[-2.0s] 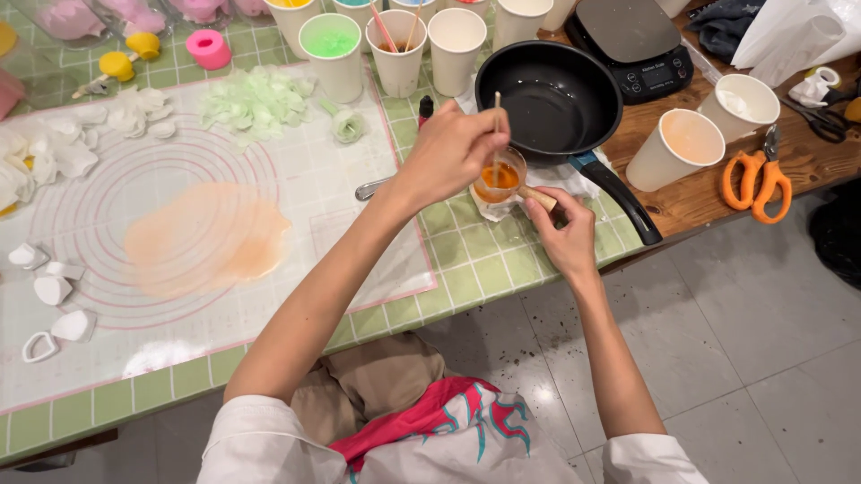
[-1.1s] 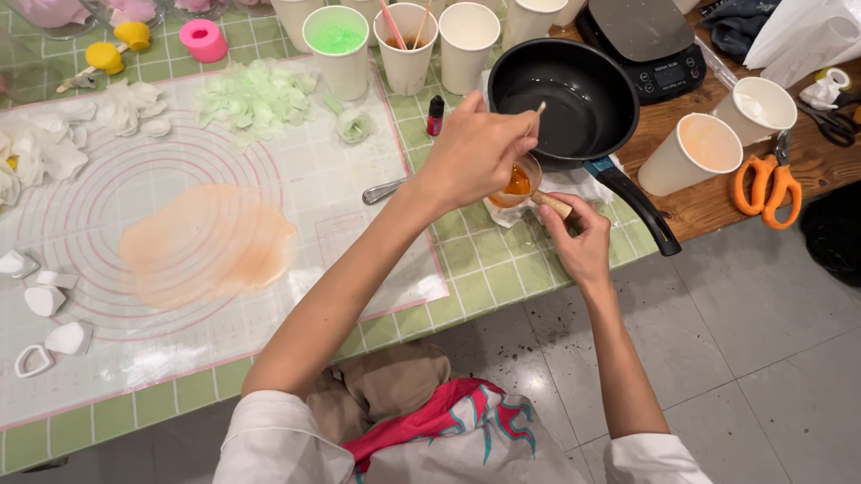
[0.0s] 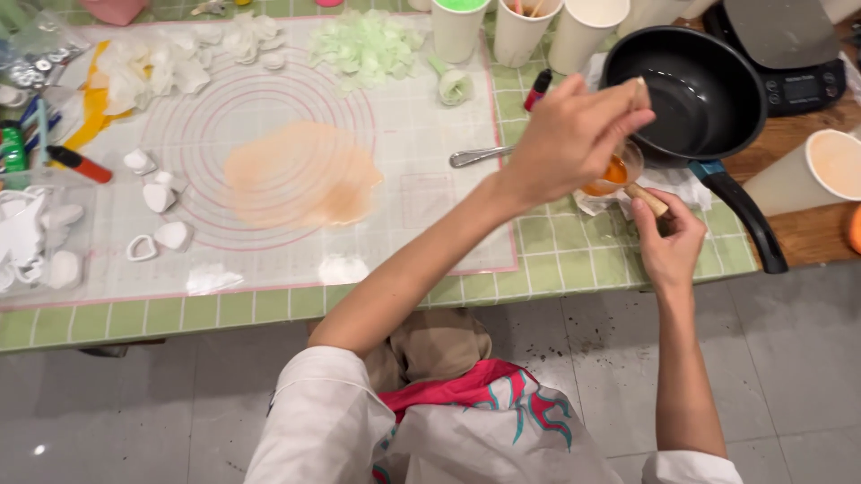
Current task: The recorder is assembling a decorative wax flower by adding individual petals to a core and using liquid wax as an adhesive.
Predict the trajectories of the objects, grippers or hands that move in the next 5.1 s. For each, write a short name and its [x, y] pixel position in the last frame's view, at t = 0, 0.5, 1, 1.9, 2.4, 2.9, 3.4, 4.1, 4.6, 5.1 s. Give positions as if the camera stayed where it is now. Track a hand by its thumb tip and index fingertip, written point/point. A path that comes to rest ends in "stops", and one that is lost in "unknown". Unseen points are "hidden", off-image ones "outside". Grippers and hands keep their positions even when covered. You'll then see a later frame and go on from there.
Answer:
thin wooden stirring stick: [632, 110] [602, 148] [541, 163] [534, 189] [540, 198] [532, 194] stops
left hand: [652, 126]/[638, 126] [609, 134]/[604, 135] [526, 172]/[536, 167] [499, 213]/[515, 203] [507, 212]/[531, 204] [406, 192]/[412, 169] [282, 198]/[219, 145] [300, 193]/[268, 145] [298, 190]/[251, 141] [287, 182]/[234, 135]
right hand: [637, 201]/[641, 189] [642, 202]/[647, 190] [650, 206]/[655, 193] [651, 206]/[654, 195] [648, 202]/[650, 194] [662, 203]/[656, 194] [649, 235]/[625, 204] [383, 128]/[378, 140] [397, 124]/[389, 141] [402, 122]/[393, 141]

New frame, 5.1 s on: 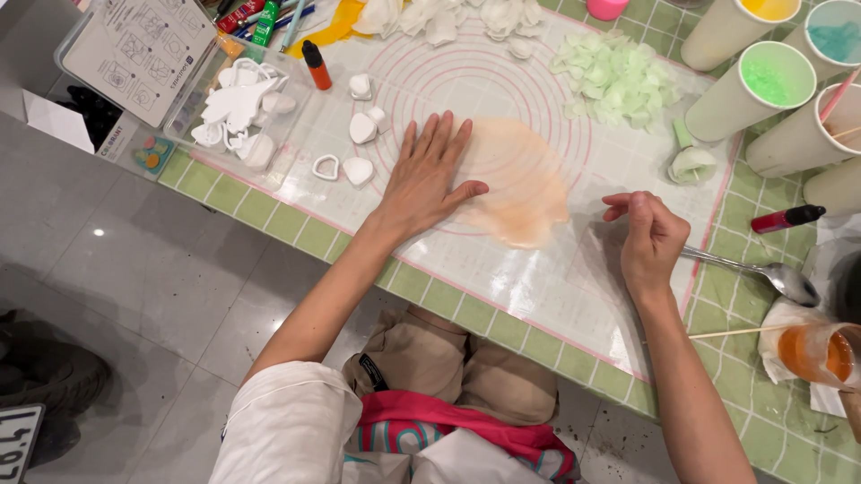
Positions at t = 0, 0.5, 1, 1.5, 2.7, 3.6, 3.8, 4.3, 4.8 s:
pale green wax flower: [691, 164] [691, 164] [691, 164] [691, 164] [691, 164] [691, 164] [699, 161] [722, 151] [719, 189]
left hand: [485, 186]/[464, 118] [480, 179]/[450, 112] [492, 112]/[484, 65] [536, 35]/[540, 31] [519, 76]/[554, 14] [669, 156]/[737, 144] [672, 178]/[737, 173] [732, 193]/[802, 121] [706, 184]/[748, 117]
right hand: [640, 195]/[611, 203] [637, 196]/[609, 202] [629, 199]/[604, 205] [622, 205]/[603, 211] [617, 210]/[599, 215] [732, 206]/[707, 188] [820, 231]/[782, 194] [713, 197]/[822, 155] [700, 199]/[775, 174]

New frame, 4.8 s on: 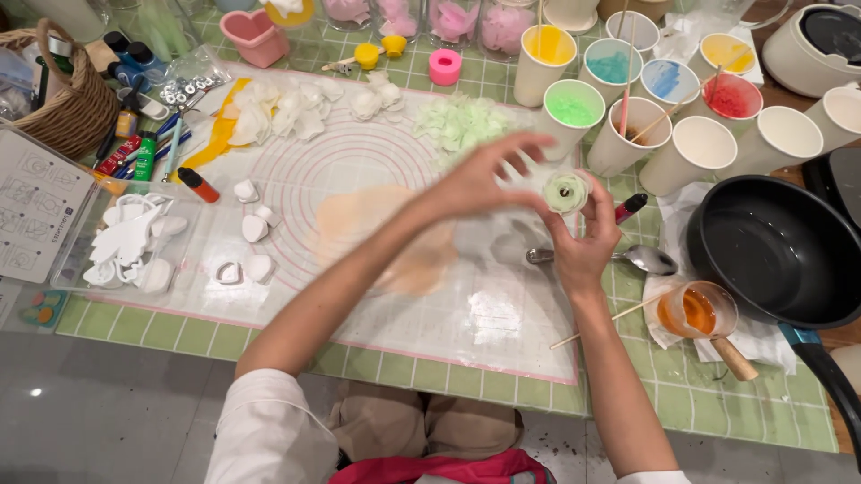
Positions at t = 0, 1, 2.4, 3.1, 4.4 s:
pale green wax flower: [565, 192] [568, 199] hidden [552, 174] [566, 180]
white wax petal: hidden [387, 98] [784, 165] hidden [599, 97]
left hand: [535, 195]/[542, 138] [382, 112]/[385, 96] [773, 155]/[792, 145] [766, 224]/[773, 228] [595, 86]/[598, 72]
right hand: [539, 207]/[580, 174] [538, 209]/[591, 175] [554, 203]/[583, 172] stops

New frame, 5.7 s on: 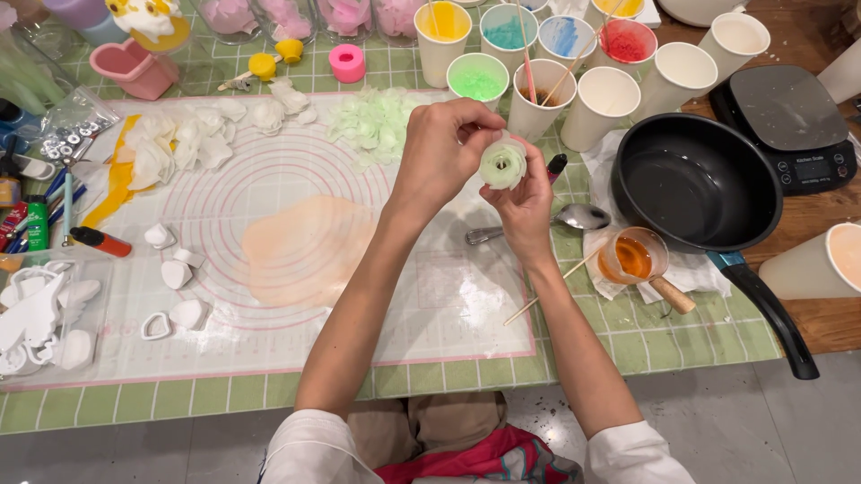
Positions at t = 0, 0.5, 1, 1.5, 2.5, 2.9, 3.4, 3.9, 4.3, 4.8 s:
pale green wax flower: [502, 164] [499, 168] [500, 170] [500, 171] [498, 172] [498, 171] [505, 159] [503, 164] [508, 158] [516, 149]
left hand: [493, 130]/[498, 122] [493, 141]/[498, 131] [490, 144]/[495, 136] [491, 146]/[494, 139] [488, 146]/[493, 139] [488, 147]/[493, 140] [485, 130]/[494, 118] [490, 142]/[494, 133] [504, 159]/[503, 114] [515, 188]/[531, 86]
right hand: [482, 183]/[505, 141] [482, 186]/[501, 150] [478, 187]/[498, 152] [479, 188]/[498, 156] [480, 183]/[497, 165] [482, 183]/[499, 169] [486, 175]/[495, 146] [482, 180]/[494, 149] [489, 179]/[498, 145] [542, 177]/[508, 142]

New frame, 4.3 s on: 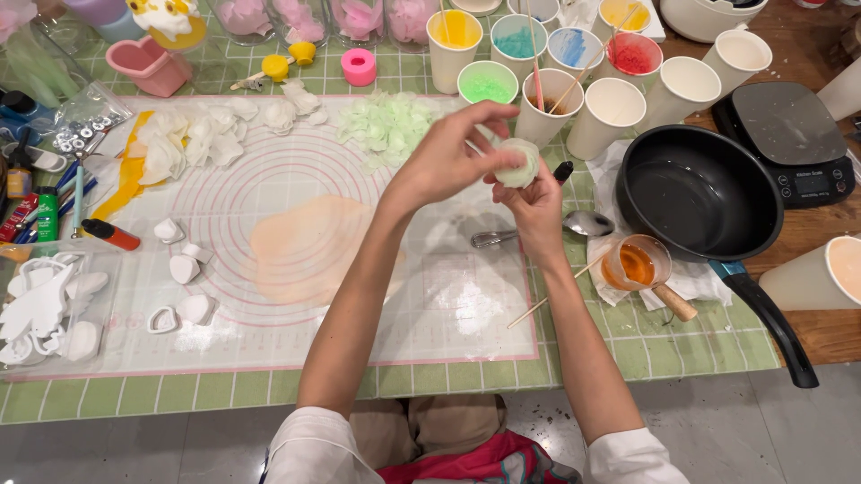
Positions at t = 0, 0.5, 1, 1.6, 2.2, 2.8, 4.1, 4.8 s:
pale green wax flower: [517, 161] [526, 153] [535, 158] [536, 161] [547, 159] [545, 161] [527, 161] [518, 166]
left hand: [514, 162]/[514, 118] [524, 191]/[543, 92] [533, 197]/[550, 97] [538, 196]/[550, 104] [532, 142]/[536, 116] [529, 136]/[530, 138] [522, 195]/[532, 127] [301, 93]/[300, 85]
right hand: [497, 182]/[506, 149] [550, 181]/[517, 146] [553, 184]/[525, 138] [555, 185]/[531, 141] [557, 185]/[538, 167] [558, 181]/[538, 153] [509, 182]/[524, 143] [494, 189]/[512, 156]

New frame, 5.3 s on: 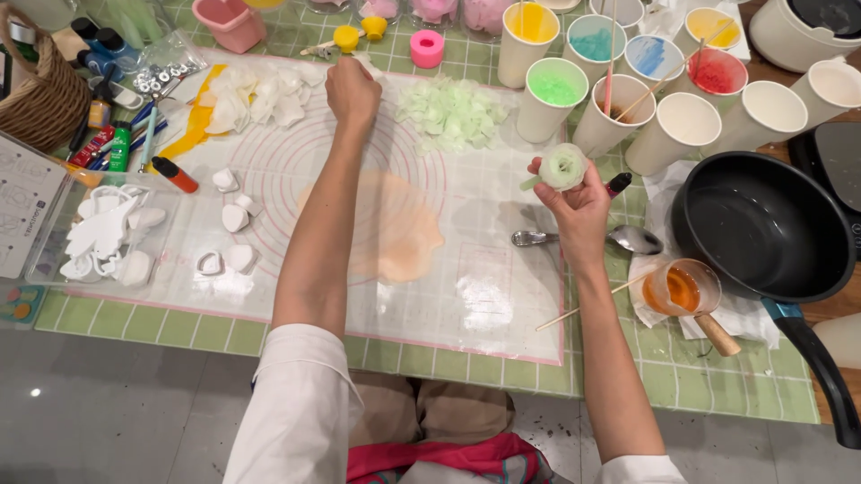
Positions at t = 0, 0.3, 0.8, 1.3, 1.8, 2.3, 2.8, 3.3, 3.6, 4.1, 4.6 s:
white wax petal: hidden [365, 72] [681, 118] [719, 179] [747, 224] [757, 204] [769, 181] [783, 153] [583, 92] [572, 146] [577, 154]
left hand: [365, 84]/[365, 82] [354, 71]/[358, 68] [671, 108]/[689, 100] [751, 207]/[773, 198] [740, 214]/[750, 215] [731, 212]/[746, 201] [737, 211]/[741, 219] [778, 140]/[784, 135] [594, 80]/[589, 71] [568, 141]/[571, 134] [567, 150]/[570, 144]
right hand: [537, 186]/[556, 153] [536, 188]/[556, 155] [536, 192]/[567, 158] [536, 191]/[564, 160] [538, 185]/[566, 155] [539, 183]/[566, 154] [540, 183]/[564, 154] [556, 187]/[590, 157] [551, 188]/[587, 159] stops

